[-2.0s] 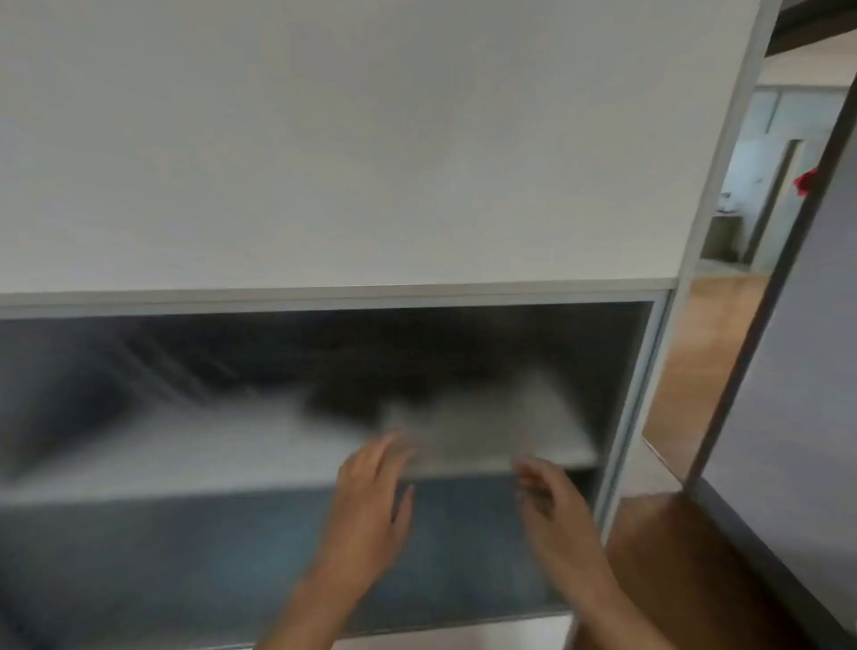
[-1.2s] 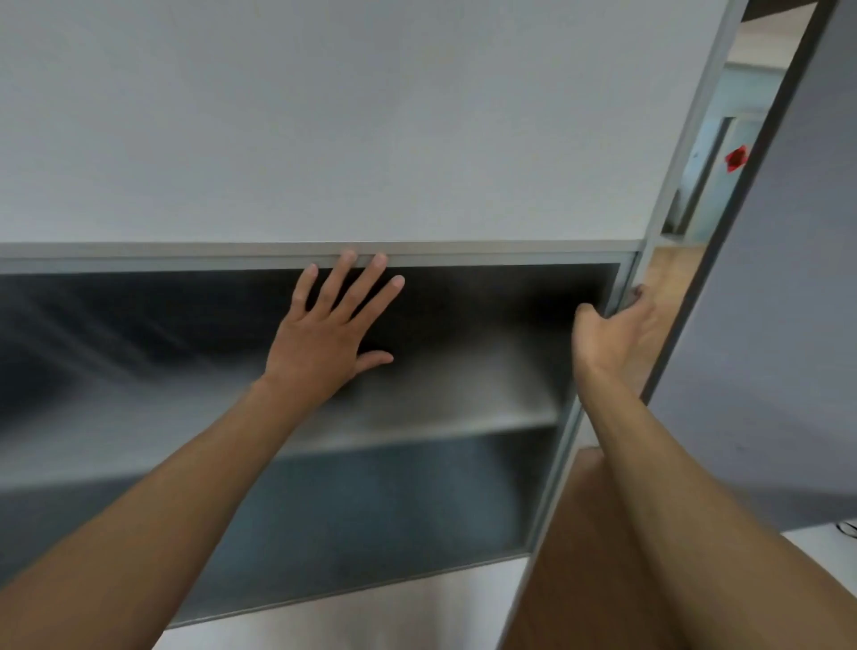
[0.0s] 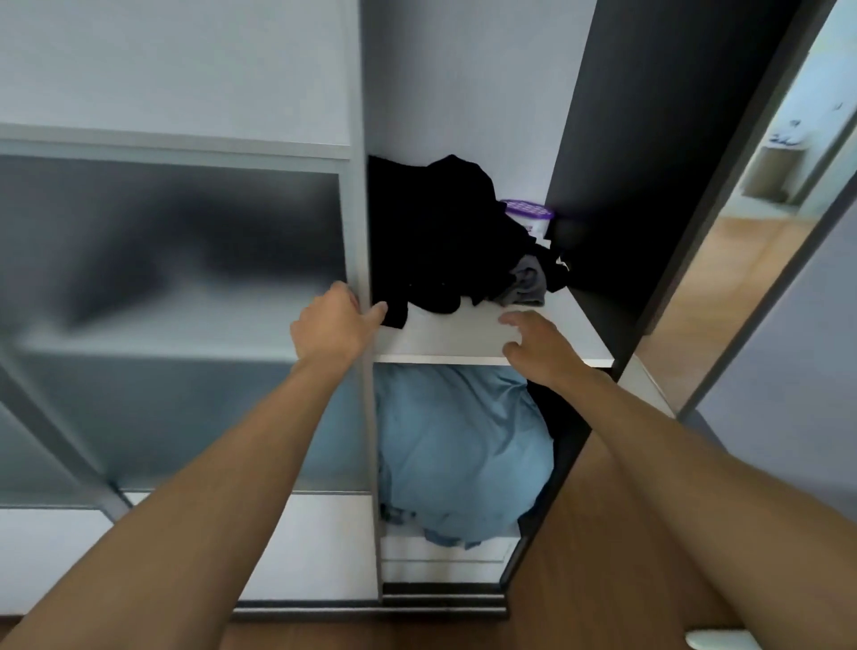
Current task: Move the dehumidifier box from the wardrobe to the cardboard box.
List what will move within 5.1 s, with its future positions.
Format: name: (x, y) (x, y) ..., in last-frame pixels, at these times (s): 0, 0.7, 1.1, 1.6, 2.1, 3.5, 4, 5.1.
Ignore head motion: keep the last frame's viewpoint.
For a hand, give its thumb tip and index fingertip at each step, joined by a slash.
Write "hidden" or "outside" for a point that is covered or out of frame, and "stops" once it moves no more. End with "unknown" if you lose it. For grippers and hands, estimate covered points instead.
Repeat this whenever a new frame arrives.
sliding wardrobe door with frosted glass panel: (154, 315) (85, 311) (94, 378) stops
dehumidifier box with purple lid: (528, 220) (528, 220) (528, 220) (528, 220) (525, 215) (533, 179) (484, 240) hidden
left hand: (380, 301)/(355, 311) (273, 347)/(245, 338) (390, 360)/(401, 343) (503, 231)/(514, 225) (507, 201)/(496, 198) (513, 150)/(519, 161) (460, 215)/(462, 224) unknown
right hand: (509, 347)/(499, 318) (531, 391)/(521, 348) (529, 374)/(522, 349) (525, 287)/(524, 296) (542, 197)/(535, 203) (567, 155)/(574, 155) (520, 213)/(500, 222) unknown

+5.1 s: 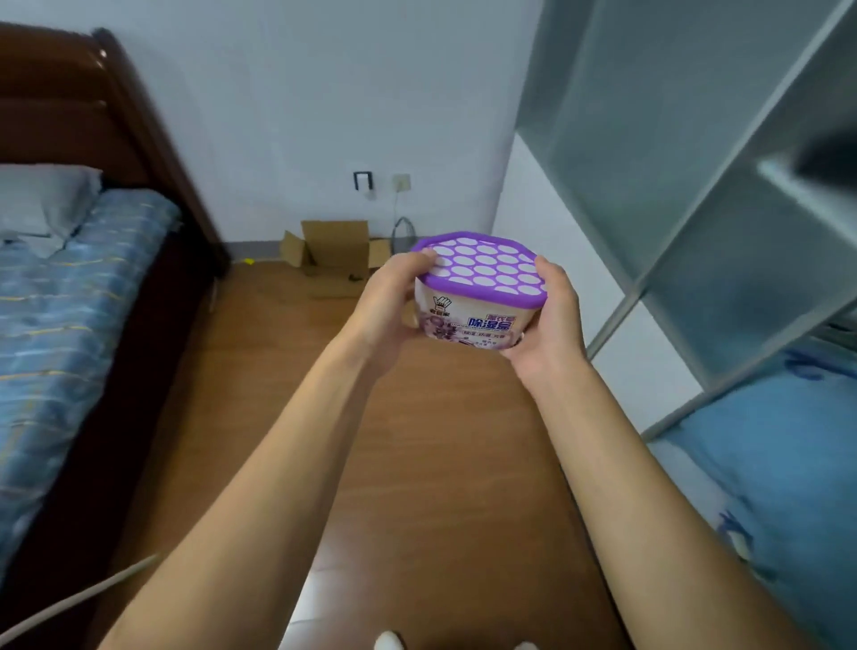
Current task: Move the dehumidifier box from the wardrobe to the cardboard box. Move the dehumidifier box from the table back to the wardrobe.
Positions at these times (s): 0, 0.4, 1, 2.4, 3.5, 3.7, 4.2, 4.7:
dehumidifier box with purple lid: (477, 292) (352, 256) (322, 150) (326, 203) (331, 257) stops
left hand: (437, 259)/(441, 266) (318, 238)/(328, 247) (296, 134)/(303, 146) (312, 201)/(315, 203) (328, 252)/(321, 256) (313, 222)/(307, 223) (257, 150)/(256, 149) (291, 209)/(287, 211)
right hand: (527, 258)/(504, 265) (385, 227)/(377, 238) (340, 135)/(345, 159) (336, 201)/(335, 201) (338, 243)/(343, 253) (322, 214)/(322, 222) (283, 147)/(281, 148) (276, 191)/(272, 192)

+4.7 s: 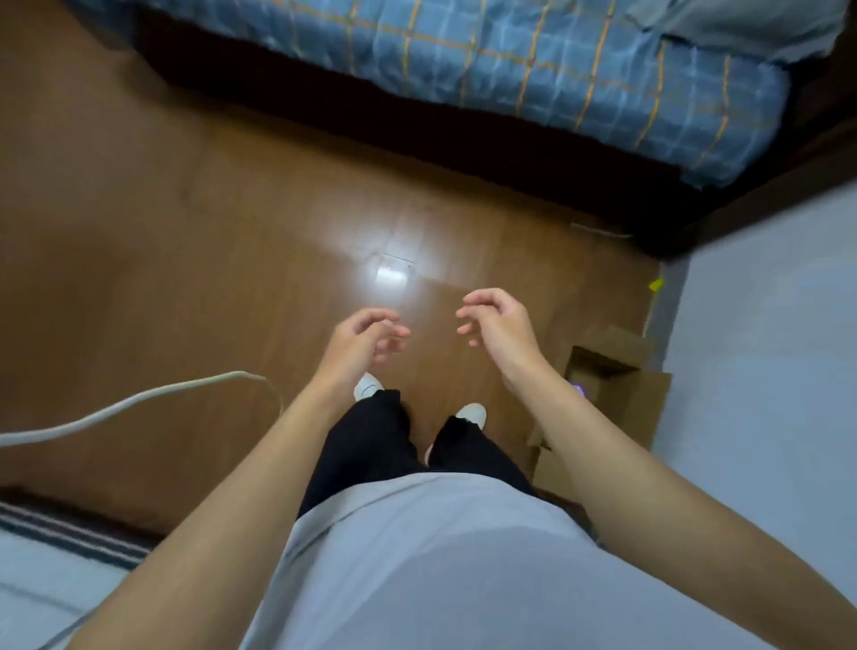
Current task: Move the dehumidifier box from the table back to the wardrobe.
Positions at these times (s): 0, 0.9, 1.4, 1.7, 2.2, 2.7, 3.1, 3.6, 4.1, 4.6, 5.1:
left hand: (389, 329)/(399, 323) outside outside outside outside outside outside outside outside outside outside
right hand: (472, 314)/(463, 305) (200, 305)/(192, 313) outside outside outside outside outside outside outside outside outside

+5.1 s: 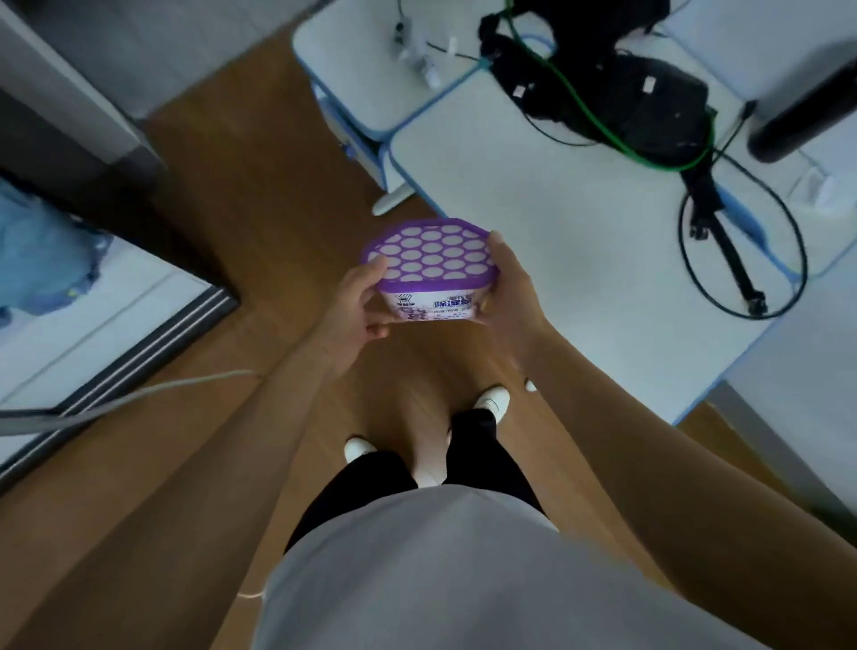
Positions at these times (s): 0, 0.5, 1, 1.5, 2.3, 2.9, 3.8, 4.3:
dehumidifier box with purple lid: (431, 271) (2, 289) outside outside hidden outside outside outside
left hand: (384, 261)/(395, 269) outside outside unknown
right hand: (480, 241)/(459, 253) outside/(13, 238) outside unknown

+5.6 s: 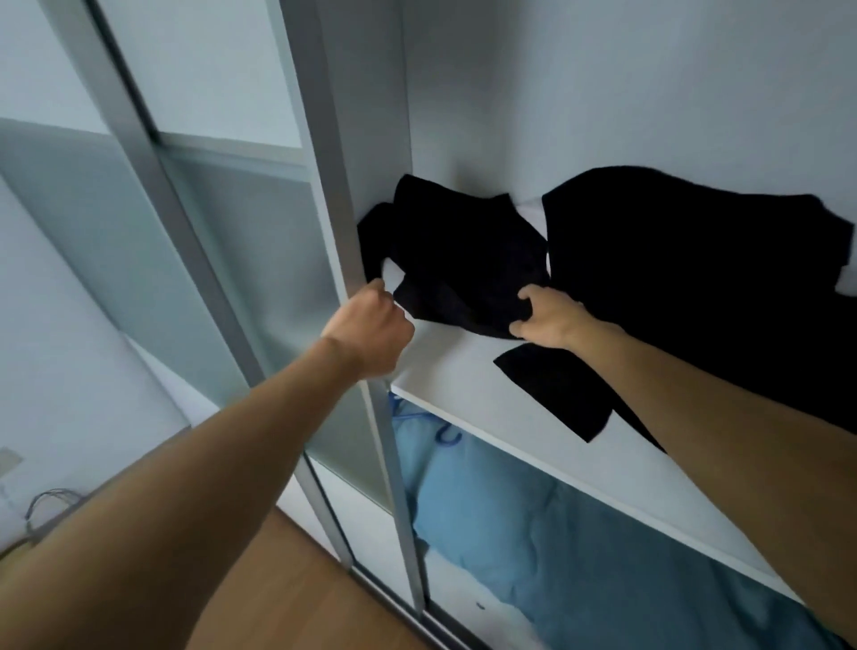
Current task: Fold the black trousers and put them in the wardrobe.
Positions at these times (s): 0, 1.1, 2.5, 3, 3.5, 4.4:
sliding wardrobe door with frosted glass panel: (248, 268) outside stops
black trousers: (462, 257) (382, 320) outside outside outside outside
left hand: (384, 340)/(374, 343) (378, 340)/(384, 335) outside outside outside outside
right hand: (512, 325)/(520, 295) (404, 390)/(400, 393) outside outside outside outside

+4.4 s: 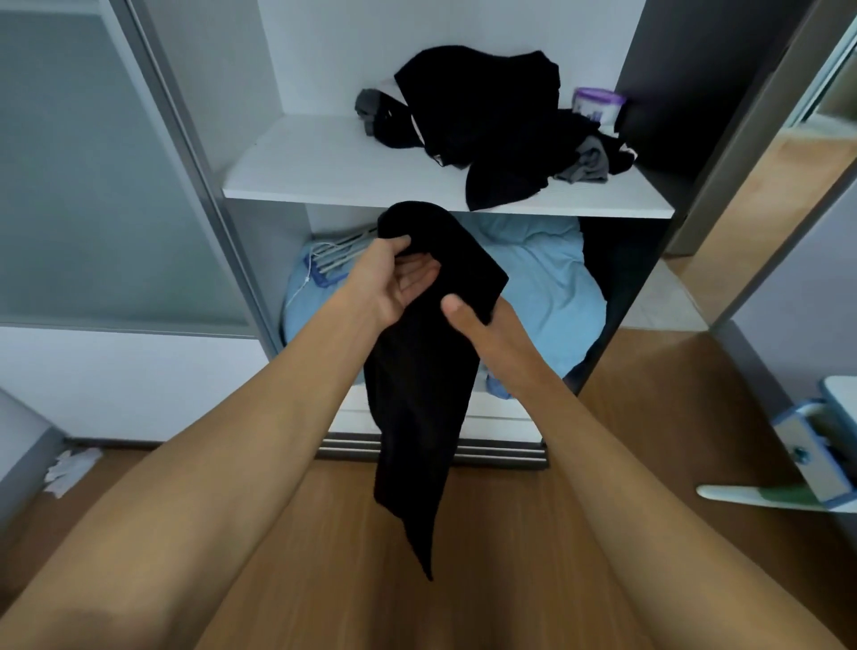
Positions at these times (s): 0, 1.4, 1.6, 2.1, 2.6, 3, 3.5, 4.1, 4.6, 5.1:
black trousers: (426, 362) (501, 317) (493, 312) (493, 375) (474, 398) (476, 378) (497, 382) (497, 389) (487, 373) (500, 390)
left hand: (413, 241)/(428, 252) (462, 226)/(472, 231) (449, 202)/(462, 216) (460, 284)/(452, 297) (425, 266)/(440, 294) (440, 263)/(446, 281) (433, 307)/(453, 326) (443, 298)/(460, 308) (434, 283)/(449, 291) (442, 287)/(455, 312)
right hand: (449, 286)/(441, 280) (588, 224)/(572, 229) (573, 219)/(559, 224) (564, 235)/(551, 253) (545, 288)/(539, 294) (556, 291)/(541, 298) (566, 278)/(550, 286) (576, 296)/(570, 291) (562, 315)/(551, 305) (572, 294)/(560, 290)

